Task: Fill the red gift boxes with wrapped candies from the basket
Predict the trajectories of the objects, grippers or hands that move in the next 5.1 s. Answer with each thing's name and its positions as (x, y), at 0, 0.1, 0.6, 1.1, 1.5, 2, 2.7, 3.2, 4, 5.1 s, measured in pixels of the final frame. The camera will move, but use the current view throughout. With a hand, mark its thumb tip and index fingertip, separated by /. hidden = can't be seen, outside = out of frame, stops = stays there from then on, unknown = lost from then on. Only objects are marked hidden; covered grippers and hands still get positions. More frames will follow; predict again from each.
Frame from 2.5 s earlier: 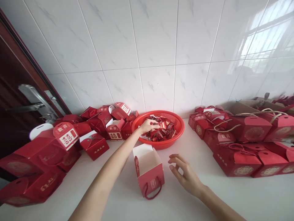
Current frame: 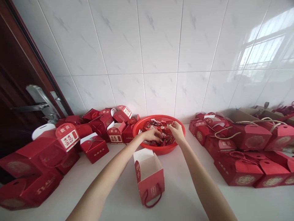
left hand: (161, 139)/(163, 137) (162, 138)/(161, 138) (154, 130)/(157, 127) (163, 137)/(165, 135) (164, 125)/(164, 120) (157, 124)/(161, 123) (159, 122)/(161, 123) (163, 123)/(165, 123) (162, 137)/(162, 135) (155, 122)/(158, 126)
right hand: (168, 127)/(170, 127) (169, 126)/(171, 126) (169, 123)/(170, 125) (171, 122)/(172, 124) (168, 121)/(169, 123) (171, 119)/(172, 122) (171, 120)/(172, 122) (167, 122)/(169, 123) (172, 120)/(174, 121) (166, 122)/(169, 122)

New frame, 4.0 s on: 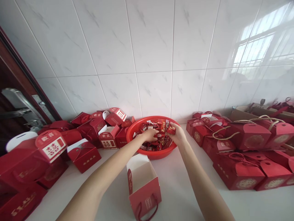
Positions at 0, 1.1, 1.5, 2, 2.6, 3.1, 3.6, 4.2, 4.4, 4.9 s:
red gift box with rope handle: (144, 187) (144, 187) (144, 187) (144, 187) (140, 194) (141, 197) (142, 199) (139, 196) (138, 192) (140, 195)
handful of red wrapped candies: (170, 129) (165, 126) (159, 130) (157, 135) (146, 157) (140, 172) (142, 183) (139, 182) (139, 185) (137, 192)
left hand: (159, 139)/(158, 137) (149, 125)/(153, 130) (141, 139)/(144, 129) (138, 145)/(142, 133) (128, 176)/(137, 177) (128, 174)/(135, 180) (130, 174)/(135, 181) (130, 171)/(138, 175) (127, 168)/(141, 165) (126, 170)/(134, 174)
right hand: (168, 122)/(170, 123) (161, 125)/(164, 124) (156, 129)/(158, 126) (152, 141)/(152, 133) (148, 163)/(143, 160) (145, 177)/(136, 176) (148, 187)/(128, 186) (145, 183)/(132, 186) (147, 184)/(138, 192) (137, 173)/(132, 171)

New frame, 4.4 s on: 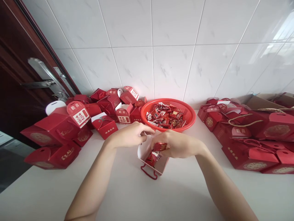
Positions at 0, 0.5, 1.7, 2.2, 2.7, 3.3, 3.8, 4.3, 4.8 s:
red gift box with rope handle: (154, 157) (156, 159) (155, 160) (155, 160) (160, 161) (166, 161) stops
handful of red wrapped candies: (157, 151) (158, 155) (159, 160) (159, 160) (159, 160) (159, 160) hidden hidden hidden
left hand: (145, 138)/(157, 137) (144, 139)/(151, 143) (146, 141)/(158, 141) (146, 140)/(155, 137) (149, 140)/(155, 143) (158, 146)/(156, 150) (157, 153)/(157, 152) (160, 147)/(162, 152) (162, 158)/(169, 143)
right hand: (163, 152)/(156, 156) (156, 142)/(152, 140) (160, 143)/(161, 150) (173, 144)/(167, 142) (173, 152)/(175, 156) (182, 148)/(177, 147) (177, 155)/(176, 141) (171, 163)/(167, 152) (173, 162)/(167, 154)

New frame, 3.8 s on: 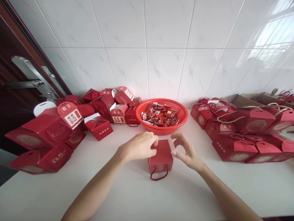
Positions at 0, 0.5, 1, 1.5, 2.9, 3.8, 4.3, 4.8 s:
red gift box with rope handle: (160, 157) (160, 158) (159, 158) (161, 153) (161, 150) (162, 149) (163, 148) (165, 148)
left hand: (152, 151)/(152, 149) (155, 144)/(157, 149) (157, 154)/(164, 140) (163, 148)/(163, 139) (164, 145)/(153, 140) (165, 144)/(154, 139) (166, 143)/(156, 139) (167, 140)/(157, 140)
right hand: (171, 151)/(170, 138) (165, 159)/(162, 149) (167, 158)/(162, 150) (174, 139)/(175, 138) (172, 151)/(171, 150) (178, 141)/(178, 142) (172, 144)/(170, 144) (159, 153)/(165, 140)

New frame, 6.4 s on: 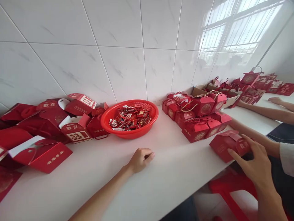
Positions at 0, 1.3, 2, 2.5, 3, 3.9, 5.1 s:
red gift box with slotted rounded flaps: (42, 155) (42, 155) (44, 158) (67, 162) (131, 158) (139, 152) (139, 158)
left hand: (154, 153)/(146, 161) (147, 161)/(142, 165) (35, 152)/(15, 153) (36, 154)/(47, 145) (117, 145)/(128, 147) (125, 161)/(124, 164) (143, 169)/(138, 147)
right hand: (229, 146)/(238, 134) (148, 156)/(144, 158) (140, 167)/(133, 172) (140, 161)/(134, 160) (147, 148)/(144, 146) (148, 145)/(149, 147) (152, 137)/(145, 133)

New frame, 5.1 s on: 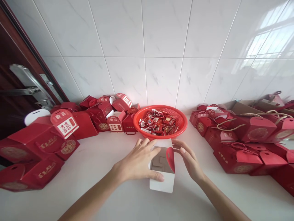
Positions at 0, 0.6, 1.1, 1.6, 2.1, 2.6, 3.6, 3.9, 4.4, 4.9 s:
red candy packet: hidden hidden (168, 117) (191, 144) (188, 146) (186, 146) stops
left hand: (167, 180)/(163, 153) (159, 124)/(160, 126) (171, 117)/(169, 115) (188, 148)/(191, 140) (159, 117)/(159, 117) unknown
right hand: (180, 148)/(172, 142) (179, 145)/(173, 149) (179, 144)/(175, 149) (189, 139)/(179, 145) (186, 139)/(177, 142) (184, 140)/(176, 145) (181, 141)/(175, 147) (182, 141)/(175, 147) stops

